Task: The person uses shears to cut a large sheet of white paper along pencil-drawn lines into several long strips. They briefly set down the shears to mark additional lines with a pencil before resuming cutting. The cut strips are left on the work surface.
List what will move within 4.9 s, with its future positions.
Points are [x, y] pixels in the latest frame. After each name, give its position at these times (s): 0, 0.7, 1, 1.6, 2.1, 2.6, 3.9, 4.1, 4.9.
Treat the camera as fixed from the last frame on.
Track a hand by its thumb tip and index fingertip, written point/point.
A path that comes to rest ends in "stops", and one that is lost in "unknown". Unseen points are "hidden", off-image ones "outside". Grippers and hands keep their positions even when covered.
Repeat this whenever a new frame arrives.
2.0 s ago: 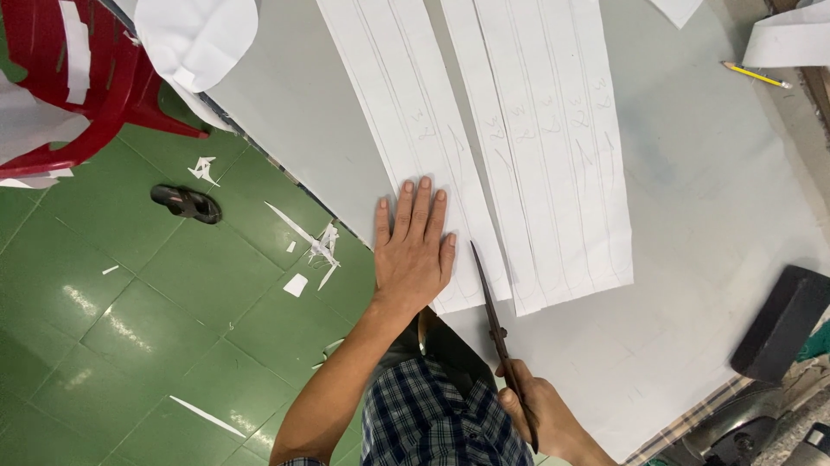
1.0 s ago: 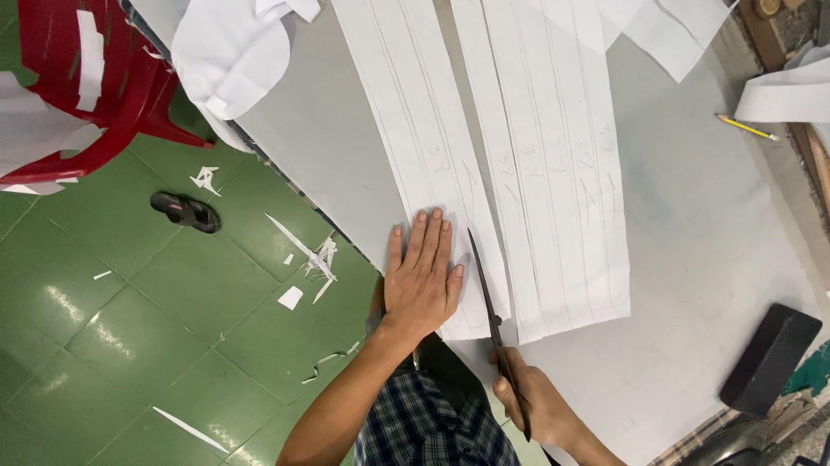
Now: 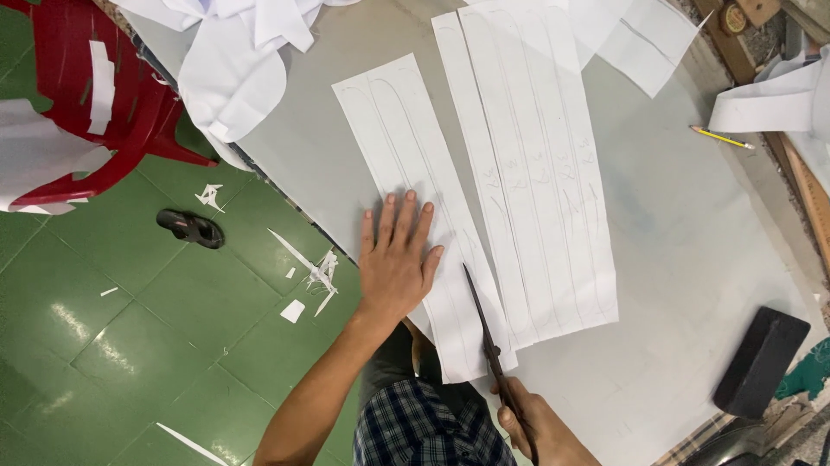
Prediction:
large dark shears: [492, 352] [489, 340] [487, 328] [477, 302] [468, 271] [466, 268] [455, 233] [445, 212] [429, 161]
pencil-marked white paper piece: [428, 214] [426, 213] [426, 210] [423, 207] [419, 206] [422, 201] [415, 197] stops
left hand: [442, 248]/[432, 204] [441, 245]/[432, 201] [437, 243]/[425, 199] [437, 243]/[421, 199] [429, 229]/[412, 186] [411, 165]/[400, 117] [405, 160]/[392, 112] stops
right hand: [497, 406]/[484, 400] [491, 393]/[488, 393] [492, 384]/[480, 372] [479, 352]/[477, 356] [476, 323]/[467, 321] [473, 316]/[465, 317] [459, 278]/[458, 291] [449, 257]/[447, 267] [431, 203]/[433, 219]

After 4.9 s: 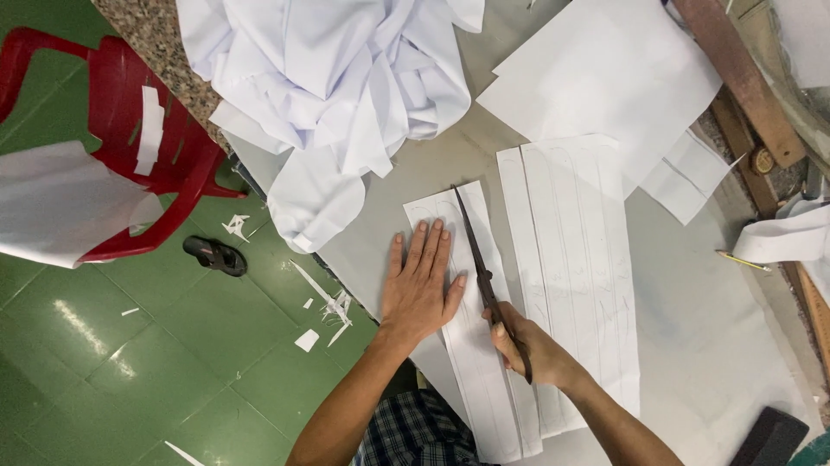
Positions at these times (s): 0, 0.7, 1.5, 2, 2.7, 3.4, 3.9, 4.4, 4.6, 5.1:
large dark shears: [484, 277] [607, 405] [552, 426] [639, 381] [620, 420] outside outside outside stops
pencil-marked white paper piece: [469, 317] [449, 307] [456, 315] [458, 304] [480, 334] [463, 308] [473, 323] stops
narrow white paper strip: hidden [512, 331] [512, 331] [528, 325] [537, 327] stops
narrow white paper strip: [529, 278] [529, 278] [529, 278] [540, 281] [552, 296] stops
left hand: [464, 275]/[448, 229] [450, 247]/[449, 212] [517, 376]/[491, 333] [517, 378]/[494, 329] [568, 419]/[559, 377] [502, 447]/[509, 447] [511, 446]/[512, 448] [508, 438]/[513, 445] stops
right hand: [490, 328]/[482, 325] [579, 444]/[579, 434] [532, 461]/[556, 443] [582, 401]/[624, 403] outside/[607, 447] outside outside outside outside outside

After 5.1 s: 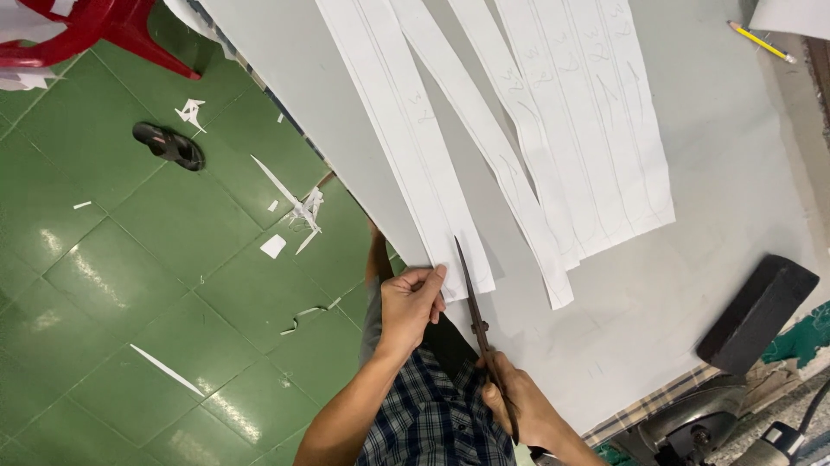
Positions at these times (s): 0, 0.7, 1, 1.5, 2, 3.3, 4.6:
large dark shears: [479, 328] [487, 328] [476, 300] [477, 297] [474, 293] [453, 226] [428, 171]
pencil-marked white paper piece: [406, 129] [408, 129] [404, 122] [399, 119] [396, 113] [382, 104] [372, 93]
left hand: [442, 268]/[447, 284] [443, 269]/[446, 293] [443, 270]/[445, 295] [417, 189]/[398, 144] [418, 188]/[399, 141] [393, 158]/[371, 112] [374, 99]/[357, 48]
right hand: [484, 384]/[472, 371] [496, 386]/[488, 377] [488, 358]/[475, 347] [484, 354]/[474, 342] [474, 345]/[471, 347] [452, 283]/[459, 287] [422, 219]/[431, 231]

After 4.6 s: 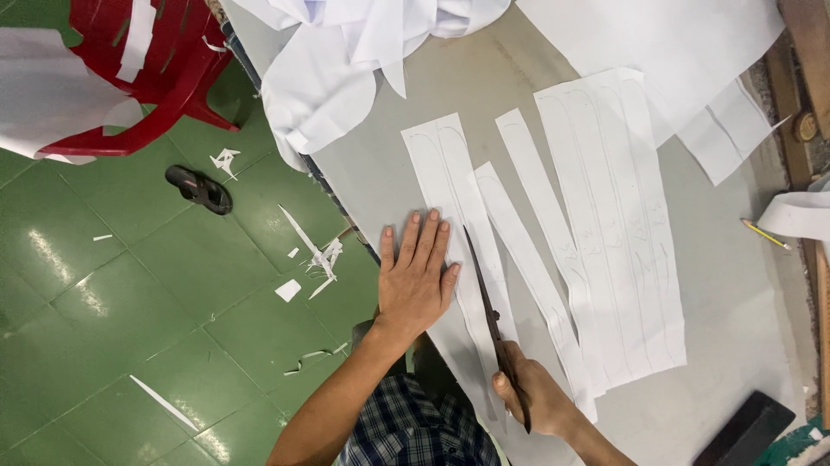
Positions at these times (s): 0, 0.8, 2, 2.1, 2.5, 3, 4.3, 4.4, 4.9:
large dark shears: [492, 317] [483, 290] [471, 251] [470, 248] [469, 247] [465, 216] [584, 392] [586, 389] [596, 416]
pencil-marked white paper piece: [456, 259] [454, 258] [452, 263] [452, 262] [452, 262] [457, 270] [454, 273] [449, 265] [460, 226]
narrow white paper strip: [541, 285] [541, 285] [541, 285] [541, 285] [541, 285] [541, 285] [541, 285] [541, 285] [552, 271]
narrow white paper strip: hidden hidden hidden hidden hidden [483, 265] [511, 303] [507, 292] [528, 259]
narrow white paper strip: [563, 243] [563, 243] [563, 243] [563, 243] [563, 243] [563, 243] [563, 243] [563, 243] [579, 270]
left hand: [458, 264]/[447, 220] [433, 188]/[423, 141] [431, 183]/[425, 137] [431, 184]/[425, 137] [430, 183]/[423, 136] [432, 184]/[421, 136] [514, 370]/[538, 332] [497, 369]/[538, 330] [529, 311]/[554, 263]
right hand: [494, 376]/[487, 363] [490, 349]/[483, 345] [472, 304]/[468, 305] [470, 301]/[467, 303] [467, 300]/[468, 305] [467, 269]/[468, 281] [556, 438]/[566, 420] [552, 434]/[568, 418] [554, 448]/[570, 440]

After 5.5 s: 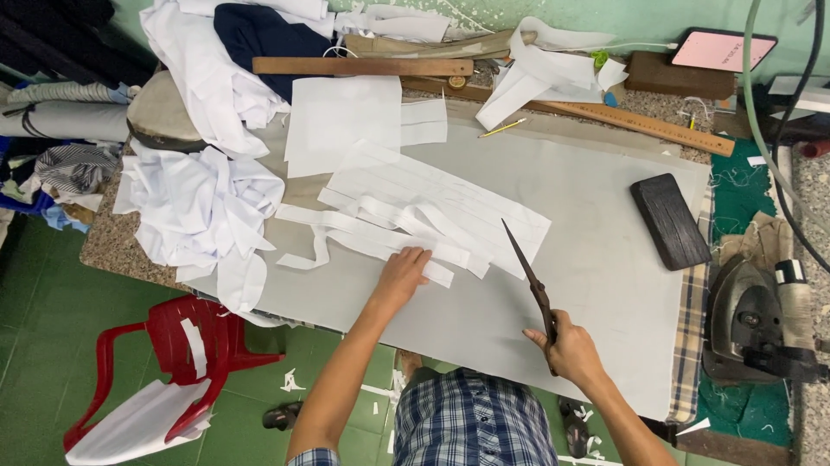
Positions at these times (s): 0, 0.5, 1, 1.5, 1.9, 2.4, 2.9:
large dark shears: [537, 287] [489, 274] [472, 286] [550, 343] [526, 359] [543, 382] [529, 372]
pencil-marked white paper piece: [363, 246] [402, 243] [380, 284] [374, 279] [377, 279] [398, 295] [404, 299]
left hand: [426, 278]/[426, 257] [454, 256]/[451, 272] [297, 236]/[289, 239] [487, 339]/[461, 310] [485, 365]/[487, 355] [485, 352]/[495, 353] [487, 354]/[495, 354]
right hand: [527, 334]/[548, 321] [465, 339]/[484, 309] [474, 332]/[488, 318] [573, 380]/[571, 382] [555, 386]/[550, 395] [568, 409]/[560, 416] [552, 404]/[546, 405]

